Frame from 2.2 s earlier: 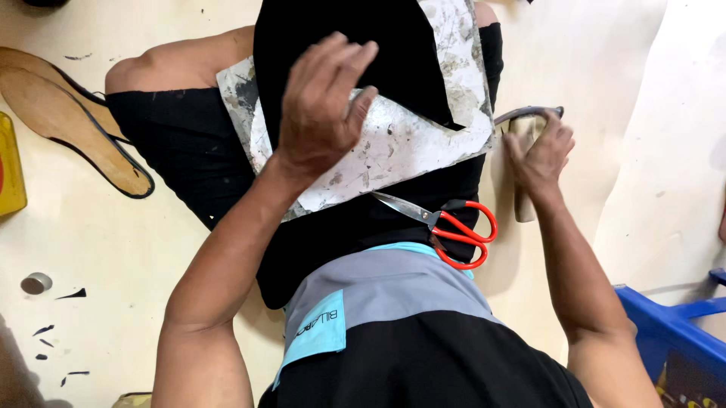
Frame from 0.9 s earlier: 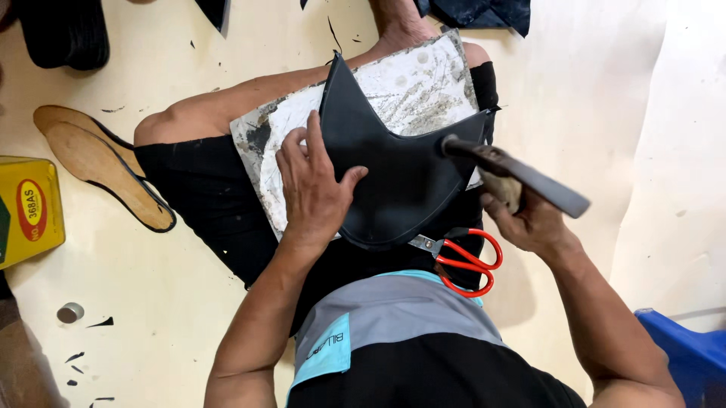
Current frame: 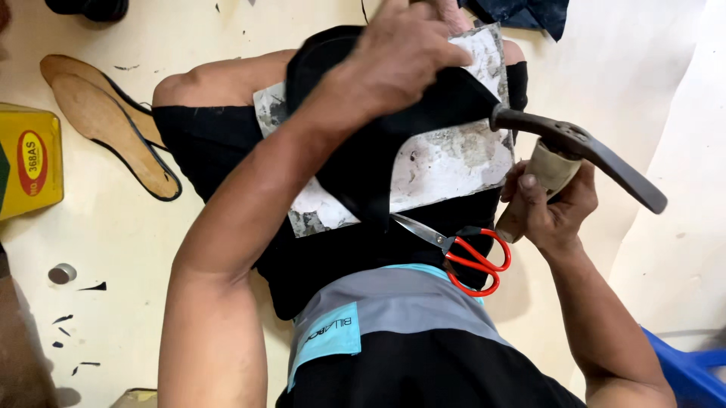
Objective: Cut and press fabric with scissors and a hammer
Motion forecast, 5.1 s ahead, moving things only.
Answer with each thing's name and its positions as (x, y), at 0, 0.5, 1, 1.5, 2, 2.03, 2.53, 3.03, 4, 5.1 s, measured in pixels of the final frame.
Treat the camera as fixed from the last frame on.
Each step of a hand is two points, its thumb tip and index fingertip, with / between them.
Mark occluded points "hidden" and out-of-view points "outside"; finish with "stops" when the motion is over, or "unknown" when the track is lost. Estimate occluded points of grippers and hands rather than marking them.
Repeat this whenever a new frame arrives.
black curved fabric shoe upper: (374, 119) (391, 105) (400, 91) (408, 78) (414, 86) (415, 86) (417, 93) (417, 89) hidden hidden
wooden-handled hammer: (548, 172) (527, 160) (501, 150) (445, 139) (484, 170) (485, 172) (514, 201) (538, 226) (441, 171) (426, 202)
left hand: (423, 76)/(462, 57) (368, 85)/(340, 17) unknown
right hand: (527, 173)/(550, 159) (511, 170)/(532, 148) (489, 172)/(511, 134) (441, 156)/(434, 118) (481, 182)/(473, 148) (482, 183)/(475, 152) (504, 210)/(504, 183) (523, 233)/(529, 204) (437, 190)/(442, 151) (417, 212)/(410, 186)

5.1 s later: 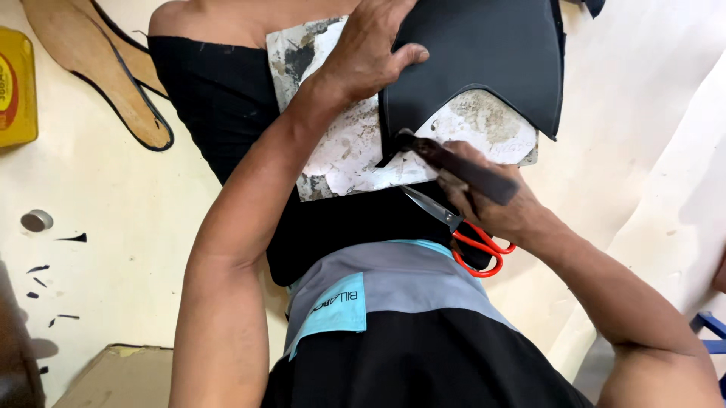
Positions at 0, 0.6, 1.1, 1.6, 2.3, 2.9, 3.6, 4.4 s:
black curved fabric shoe upper: hidden outside (482, 6) outside (460, 119) (480, 113) (471, 127) (443, 82)
wooden-handled hammer: (456, 172) (611, 135) (573, 154) stops
right hand: (443, 182)/(438, 154) (589, 149)/(647, 110) (581, 111)/(588, 71) (477, 104)/(499, 92) (496, 137)/(518, 132) (394, 114)/(402, 50) (499, 165)/(539, 123) (389, 90)/(386, 50)

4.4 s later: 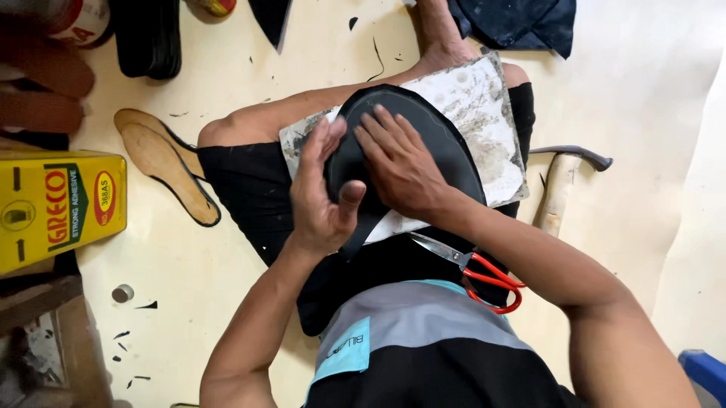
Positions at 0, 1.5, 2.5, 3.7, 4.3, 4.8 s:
black curved fabric shoe upper: (403, 147) (409, 156) (363, 125) (338, 173) (321, 178) (301, 172)
red-handled scissors: (466, 261) (466, 261) (466, 261) (473, 201) (448, 199) (449, 218)
left hand: (367, 181)/(326, 119) (419, 122)/(391, 77) (299, 163)/(270, 120) (312, 191)/(314, 155) (294, 210)/(296, 164) (254, 218)/(249, 167)
right hand: (368, 157)/(358, 129) (418, 251)/(450, 192) (423, 144)/(428, 141) (480, 234)/(450, 215) (438, 219)/(438, 212) (442, 235)/(448, 240)

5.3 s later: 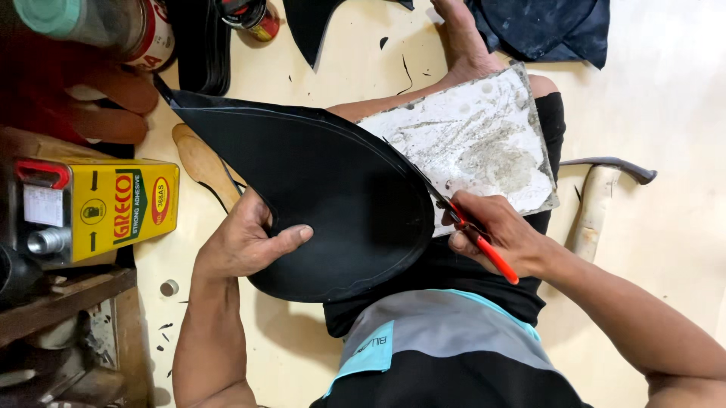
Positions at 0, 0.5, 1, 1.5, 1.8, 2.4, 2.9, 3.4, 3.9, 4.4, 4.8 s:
black curved fabric shoe upper: (335, 193) (345, 211) (352, 223) (365, 239) (373, 261) (376, 266) (375, 267) (301, 101) (307, 100) (316, 111) (330, 120)
red-handled scissors: (454, 213) (447, 210) (445, 209) (449, 201) (441, 198) (443, 198) (452, 194) (462, 189) (436, 183) (440, 186) (446, 174)
left hand: (290, 231)/(286, 173) (302, 236)/(307, 170) (314, 248)/(324, 177) (334, 263)/(346, 189) (346, 275)/(361, 214) (349, 274)/(366, 213) (345, 273)/(362, 227) (335, 157)/(332, 134) (378, 161)/(372, 129) (380, 175)/(376, 141) (387, 186)/(393, 159)
right hand: (445, 237)/(453, 231) (441, 234)/(455, 227) (440, 232)/(457, 227) (442, 225)/(455, 223) (436, 222)/(439, 209) (444, 225)/(444, 210) (442, 218)/(456, 217) (451, 210)/(454, 235) (422, 201)/(420, 181) (431, 198)/(433, 206) (438, 187)/(441, 192)

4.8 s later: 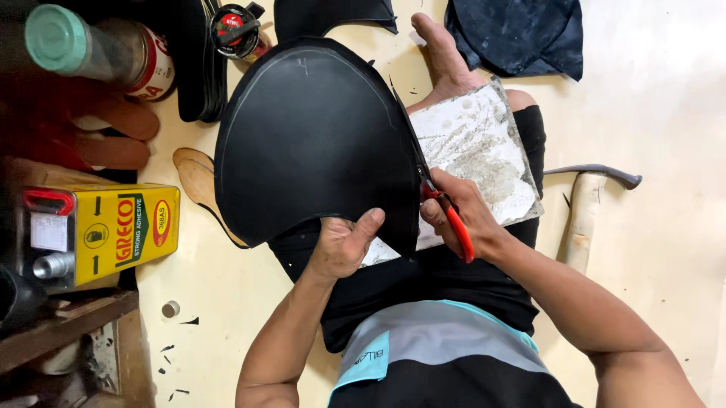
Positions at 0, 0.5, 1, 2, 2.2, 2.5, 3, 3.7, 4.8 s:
black curved fabric shoe upper: (315, 142) (326, 156) (318, 171) (232, 132) (247, 138) (306, 159) (294, 142) (307, 136) (387, 94)
red-handled scissors: (430, 187) (437, 176) (439, 184) (463, 177) (446, 180) (446, 180) (488, 194) (429, 242) (450, 207)
left hand: (373, 201)/(376, 175) (371, 224)/(379, 196) (347, 246)/(358, 218) (301, 160)/(264, 129) (330, 163)/(285, 130) (369, 180)/(328, 152) (352, 161)/(311, 142) (370, 170)/(327, 146) (290, 175)/(294, 167)
right hand: (422, 200)/(427, 205) (428, 189)/(429, 193) (427, 198)/(428, 200) (475, 194)/(491, 181) (431, 197)/(430, 181) (401, 190)/(421, 197) (513, 242)/(505, 202) (422, 262)/(429, 262) (447, 150)/(459, 118)

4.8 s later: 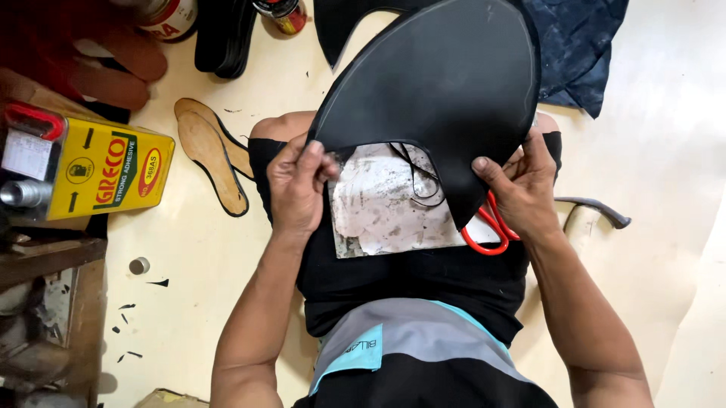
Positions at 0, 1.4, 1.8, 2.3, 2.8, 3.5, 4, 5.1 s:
black curved fabric shoe upper: (437, 85) (335, 81) (413, 107) (440, 134) (440, 137) (437, 139) (447, 141) outside
wooden-handled hammer: (580, 227) (580, 227) (580, 227) (573, 236) (628, 197) (496, 215) (545, 274) (588, 203)
red-handled scissors: (471, 210) (359, 276) (362, 283) stops
left hand: (319, 146)/(324, 139) (285, 132)/(250, 83) (353, 143)/(343, 105) (394, 157)/(394, 134) (398, 156)/(395, 129) (394, 154)/(391, 129) (393, 147)/(391, 127) outside
right hand: (480, 154)/(500, 124) (392, 308)/(370, 291) (479, 177)/(523, 153) (572, 230)/(604, 214) (605, 224)/(624, 205) (502, 234)/(499, 212) (536, 289)/(544, 266) (542, 172)/(535, 200)

